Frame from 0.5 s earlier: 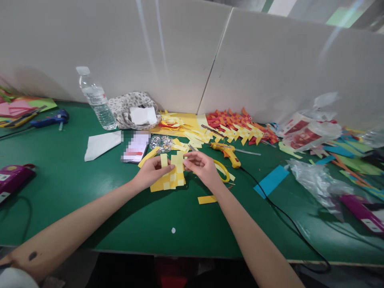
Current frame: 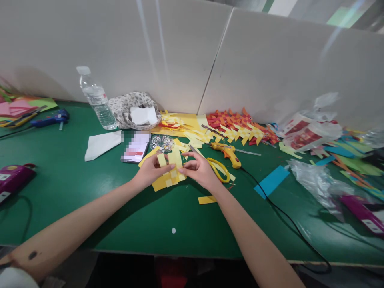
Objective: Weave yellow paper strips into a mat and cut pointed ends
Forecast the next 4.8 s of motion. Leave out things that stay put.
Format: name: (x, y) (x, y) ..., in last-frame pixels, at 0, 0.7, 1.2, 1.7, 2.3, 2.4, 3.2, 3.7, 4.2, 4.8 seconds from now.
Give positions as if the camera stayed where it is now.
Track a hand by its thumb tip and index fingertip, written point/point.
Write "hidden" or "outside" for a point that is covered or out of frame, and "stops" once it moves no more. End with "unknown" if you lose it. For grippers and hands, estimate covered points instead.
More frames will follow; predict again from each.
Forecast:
yellow woven paper mat: (169, 171) (172, 179) (171, 182) (171, 181) (175, 169) (176, 166) (176, 152) (178, 156) (182, 159) (183, 164)
left hand: (176, 166)/(172, 162) (178, 173)/(171, 165) (177, 172)/(171, 170) (178, 172)/(172, 168) (172, 162)/(165, 147) (170, 160)/(162, 143) (171, 159)/(164, 157) (172, 164)/(168, 161) (173, 166)/(171, 166) (175, 169)/(171, 168)
right hand: (179, 170)/(182, 157) (179, 170)/(182, 169) (177, 174)/(181, 174) (178, 174)/(179, 166) (183, 164)/(187, 161) (184, 161)/(189, 159) (184, 159)/(188, 157) (183, 162)/(186, 161) (179, 169)/(183, 162) (180, 166)/(183, 166)

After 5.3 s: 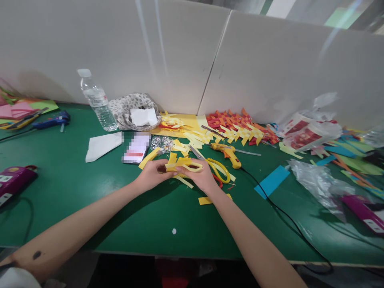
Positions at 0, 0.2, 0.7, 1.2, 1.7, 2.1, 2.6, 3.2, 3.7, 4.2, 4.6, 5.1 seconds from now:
yellow woven paper mat: (181, 166) (180, 164) (174, 161) (175, 160) (177, 159) (174, 161) (175, 161) (171, 166) (173, 166) (170, 161) stops
left hand: (177, 174)/(177, 168) (176, 171)/(175, 168) (174, 166)/(174, 162) (174, 167)/(175, 163) (173, 163)/(175, 156) (166, 158)/(172, 156) (173, 165)/(175, 157) (172, 162)/(171, 160) (174, 162)/(170, 160) (170, 158)/(166, 154) (173, 163)/(167, 156) (171, 160)/(165, 155)
right hand: (177, 169)/(179, 167) (176, 170)/(179, 161) (185, 160)/(187, 161) (183, 162)/(185, 164) (185, 162)/(183, 163) (183, 164)/(183, 164) (183, 164)/(182, 166) (182, 162)/(184, 164) (183, 163)/(188, 154) (182, 165)/(188, 149) (186, 159)/(193, 148) (186, 159)/(194, 148)

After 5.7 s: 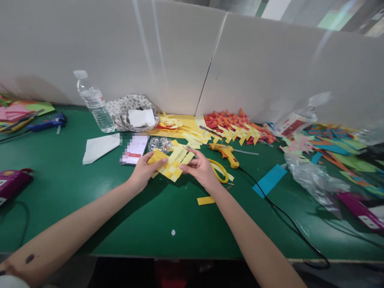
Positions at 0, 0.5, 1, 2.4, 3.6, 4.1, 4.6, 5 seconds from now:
yellow woven paper mat: (171, 163) (173, 162) (173, 165) (178, 171) (182, 158) (176, 163) (175, 164) (175, 161)
left hand: (168, 159)/(164, 156) (170, 161)/(166, 157) (172, 163)/(165, 163) (175, 171)/(171, 169) (173, 164)/(168, 155) (170, 162)/(164, 159) (172, 167)/(169, 159) (167, 161)/(168, 157)
right hand: (180, 166)/(186, 150) (184, 163)/(190, 149) (181, 167)/(186, 152) (178, 168)/(184, 150) (189, 157)/(197, 152) (181, 169)/(185, 158) (180, 167)/(184, 162) (182, 163)/(186, 159)

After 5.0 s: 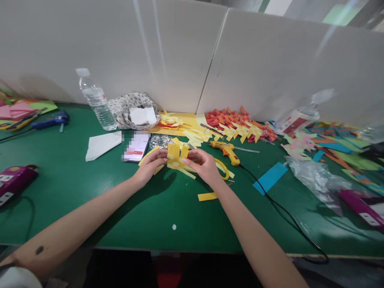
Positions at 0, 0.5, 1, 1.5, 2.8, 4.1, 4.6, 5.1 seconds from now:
yellow woven paper mat: (176, 158) (177, 158) (177, 159) (177, 159) (174, 166) (172, 161) (176, 160) (179, 166)
left hand: (168, 158)/(169, 154) (168, 153)/(170, 155) (169, 156)/(169, 156) (171, 162)/(171, 156) (174, 163)/(170, 161) (173, 161)/(167, 157) (174, 163)/(170, 158) (177, 168)/(174, 161)
right hand: (183, 160)/(186, 157) (185, 159)/(187, 157) (185, 159)/(187, 157) (186, 161)/(187, 157) (184, 160)/(187, 150) (184, 157)/(192, 145) (184, 158)/(191, 145) (179, 164)/(186, 148)

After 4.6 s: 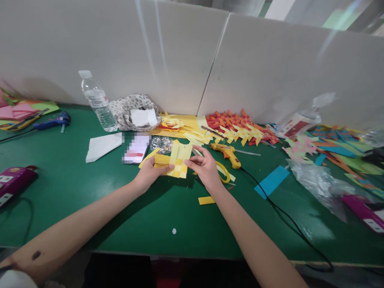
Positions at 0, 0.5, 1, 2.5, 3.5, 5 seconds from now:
yellow woven paper mat: (176, 162) (179, 168) (182, 172) (180, 163) (182, 170) (182, 176)
left hand: (175, 166)/(171, 160) (178, 170)/(175, 163) (177, 170)/(176, 167) (172, 159)/(165, 147) (173, 161)/(176, 161) (171, 163)/(178, 170)
right hand: (185, 161)/(192, 147) (180, 167)/(187, 150) (181, 167)/(186, 150) (185, 166)/(187, 154) (179, 169)/(178, 163) (180, 163)/(180, 164)

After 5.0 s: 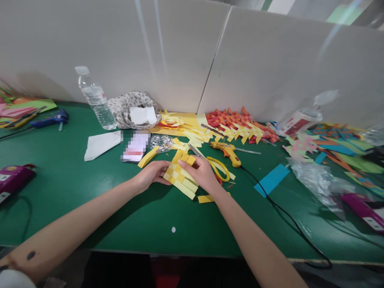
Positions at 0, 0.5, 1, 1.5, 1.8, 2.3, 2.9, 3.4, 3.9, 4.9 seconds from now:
yellow woven paper mat: (181, 174) (182, 174) (182, 174) (180, 172) (179, 173) (179, 174) (177, 175) (177, 174) (174, 168) (173, 170)
left hand: (171, 162)/(177, 168) (176, 166)/(174, 170) (178, 171)/(172, 174) (178, 170)/(177, 169) (179, 174)/(179, 173) (179, 174)/(179, 171) (179, 171)/(179, 169) (178, 171)/(176, 172) (176, 165)/(176, 161) (176, 166)/(174, 163)
right hand: (179, 162)/(179, 162) (179, 164)/(180, 166) (179, 164)/(180, 165) (181, 163)/(185, 161) (180, 165)/(185, 163) (179, 167)/(183, 161) (177, 169)/(181, 161) (179, 165)/(182, 164) stops

